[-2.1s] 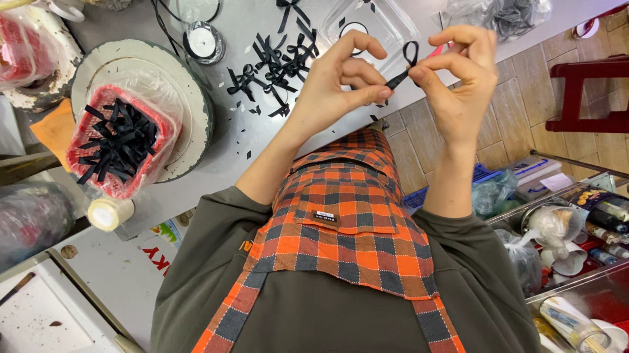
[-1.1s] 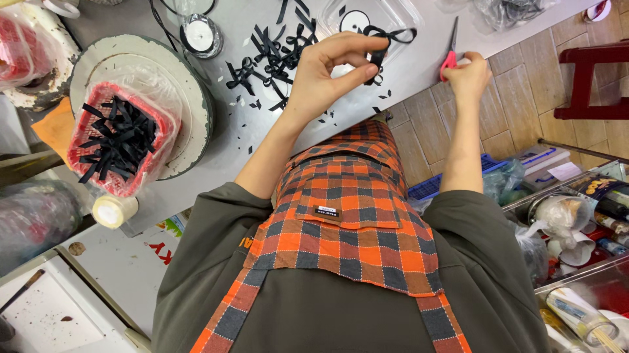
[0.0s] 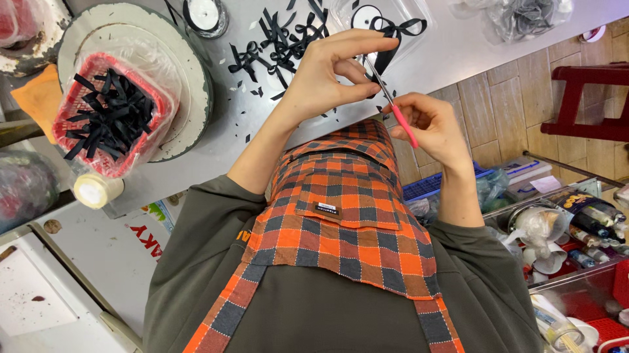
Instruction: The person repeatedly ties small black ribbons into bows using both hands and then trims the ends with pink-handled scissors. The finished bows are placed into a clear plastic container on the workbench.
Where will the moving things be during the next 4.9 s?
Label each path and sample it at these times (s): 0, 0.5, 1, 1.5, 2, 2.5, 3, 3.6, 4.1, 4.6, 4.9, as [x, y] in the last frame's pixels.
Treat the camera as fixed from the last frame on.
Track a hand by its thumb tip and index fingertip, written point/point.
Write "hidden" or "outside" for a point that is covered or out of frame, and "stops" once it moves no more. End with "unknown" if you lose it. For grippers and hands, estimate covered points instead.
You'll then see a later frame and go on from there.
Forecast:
pink-handled scissors: [394, 108] [460, 52] [455, 47] stops
black ribbon bow: [396, 31] [304, 41] hidden hidden hidden hidden hidden hidden hidden hidden hidden
black ribbon bow: hidden [352, 67] [354, 65] [427, 39] [392, 66] [442, 80] [426, 61] [425, 62] [420, 70] [419, 74] [412, 85]
left hand: [372, 91]/[391, 46] [296, 60]/[283, 18] [349, 63]/[339, 3] [378, 50]/[376, 55] [386, 58]/[376, 58] [386, 87]/[384, 81] [410, 66]/[422, 51] [408, 73]/[422, 54] [409, 83]/[427, 60] [408, 81]/[415, 54] [408, 73]/[401, 48]
right hand: [388, 135]/[387, 105] [451, 67]/[466, 53] [365, 86]/[368, 69] [441, 33]/[445, 40] [403, 76]/[396, 75] [510, 82]/[482, 84] [444, 74]/[439, 56] [438, 65]/[429, 59] [420, 74]/[416, 68] [423, 74]/[419, 70] [427, 86]/[426, 78]

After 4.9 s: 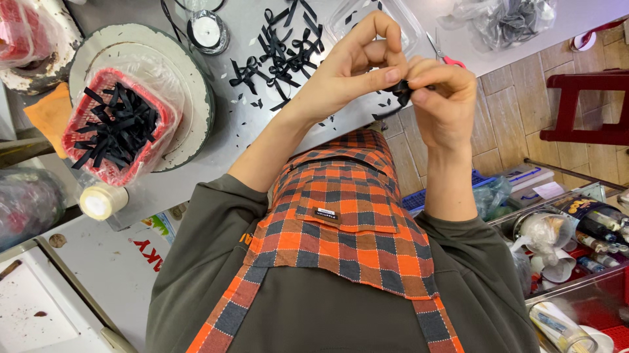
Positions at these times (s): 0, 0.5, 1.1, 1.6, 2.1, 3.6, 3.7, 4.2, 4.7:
black ribbon bow: [401, 90] [425, 74] [409, 67] [410, 71] [411, 71] [410, 71] [409, 73] [414, 77] [410, 72]
left hand: [396, 79]/[388, 56] [409, 82]/[412, 53] [393, 60]/[389, 31] [411, 86]/[399, 36] [402, 73]/[395, 33] [400, 58]/[403, 44] [399, 58]/[401, 45] [404, 65]/[403, 52] [392, 62]/[395, 52]
right hand: [415, 91]/[414, 83] [427, 71]/[444, 72] [430, 79]/[442, 72] [417, 85]/[421, 59] [410, 77]/[417, 68] [425, 74]/[437, 56] [425, 71]/[434, 56] [431, 64]/[432, 56] [432, 57]/[425, 57]

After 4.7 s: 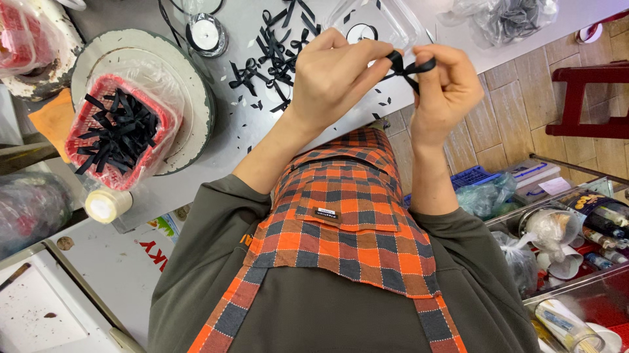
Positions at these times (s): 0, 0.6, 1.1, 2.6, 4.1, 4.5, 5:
pink-handled scissors: [431, 40] [431, 40] [431, 40] [431, 40] [431, 40] [431, 40] [442, 58]
black ribbon bow: [406, 71] [425, 75] [420, 75] [410, 80] [394, 82] [420, 51] [401, 33]
left hand: [387, 61]/[389, 51] [399, 90]/[388, 30] [387, 82]/[399, 51] [383, 84]/[380, 49] [380, 65]/[376, 37] [389, 83]/[395, 47] [383, 67]/[363, 52]
right hand: [428, 55]/[422, 55] [465, 59]/[481, 69] [443, 54]/[465, 59] [429, 62]/[459, 76] [416, 100]/[424, 60] [418, 55]/[424, 52] [433, 66]/[454, 49]

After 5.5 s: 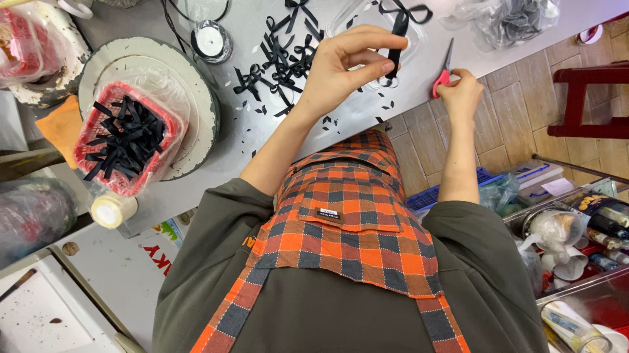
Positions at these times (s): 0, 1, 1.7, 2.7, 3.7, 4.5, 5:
pink-handled scissors: [444, 73] [429, 97] [404, 100] [435, 48] stops
black ribbon bow: [404, 14] [397, 20] [402, 25] hidden [245, 13] stops
black ribbon bow: hidden hidden hidden [373, 61] [424, 57] [387, 71] [418, 78]
left hand: [388, 68]/[400, 44] [388, 71]/[398, 45] [388, 86]/[402, 48] [364, 56]/[363, 19] [389, 73]/[398, 62] [375, 67]/[377, 66] [372, 86]/[377, 81]
right hand: [440, 87]/[455, 72] [429, 125]/[425, 89] [405, 127]/[405, 101] [369, 87]/[372, 80] [438, 50]/[440, 58] [398, 81]/[393, 82] [466, 83]/[454, 87]

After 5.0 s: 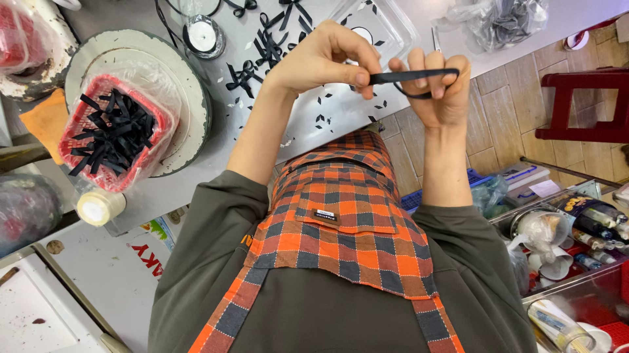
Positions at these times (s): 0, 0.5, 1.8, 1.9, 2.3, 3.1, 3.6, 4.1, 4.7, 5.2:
black ribbon bow: [415, 76] [418, 85] [428, 75] [426, 75] [418, 73] [407, 79] [406, 83] [423, 70] [406, 55] [407, 55]
left hand: [369, 84]/[374, 78] [379, 87]/[376, 85] [408, 87]/[415, 74] [410, 91]/[417, 74] [411, 91]/[421, 69] [394, 95]/[413, 73] [399, 73]/[388, 46] [409, 80]/[401, 53] [384, 47]/[380, 33] [408, 79]/[397, 25]
right hand: [462, 82]/[450, 86] [458, 88]/[453, 89] [436, 75]/[433, 64] [435, 70]/[429, 66] [421, 71]/[417, 65] [412, 88]/[404, 73] [427, 73]/[417, 72] [423, 67]/[441, 70] [430, 67]/[443, 62] [421, 75]/[441, 44]

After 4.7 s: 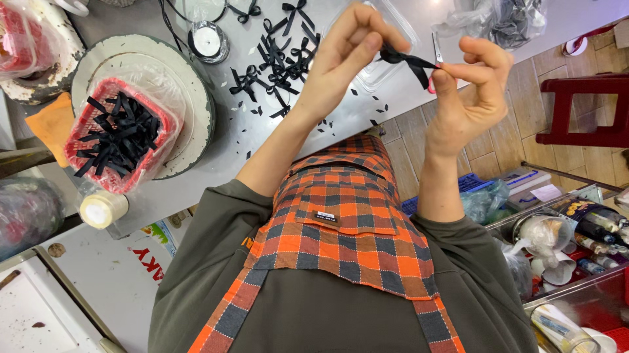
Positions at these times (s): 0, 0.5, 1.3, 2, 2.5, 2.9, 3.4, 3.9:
black ribbon bow: [406, 60] [407, 59] [411, 70] [427, 68] [414, 76] [413, 73] [422, 71] [413, 76]
left hand: [384, 52]/[380, 38] [408, 83]/[397, 30] [406, 85]/[399, 28] [405, 80]/[425, 48] [401, 68]/[407, 45] [401, 75]/[414, 47] [399, 67]/[419, 46] [398, 64]/[408, 47]
right hand: [430, 71]/[443, 66] [420, 79]/[440, 49] [413, 75]/[417, 72] [429, 72]/[434, 78] [407, 78]/[420, 86] [409, 78]/[421, 84] [421, 75]/[426, 80] [416, 84]/[431, 80]

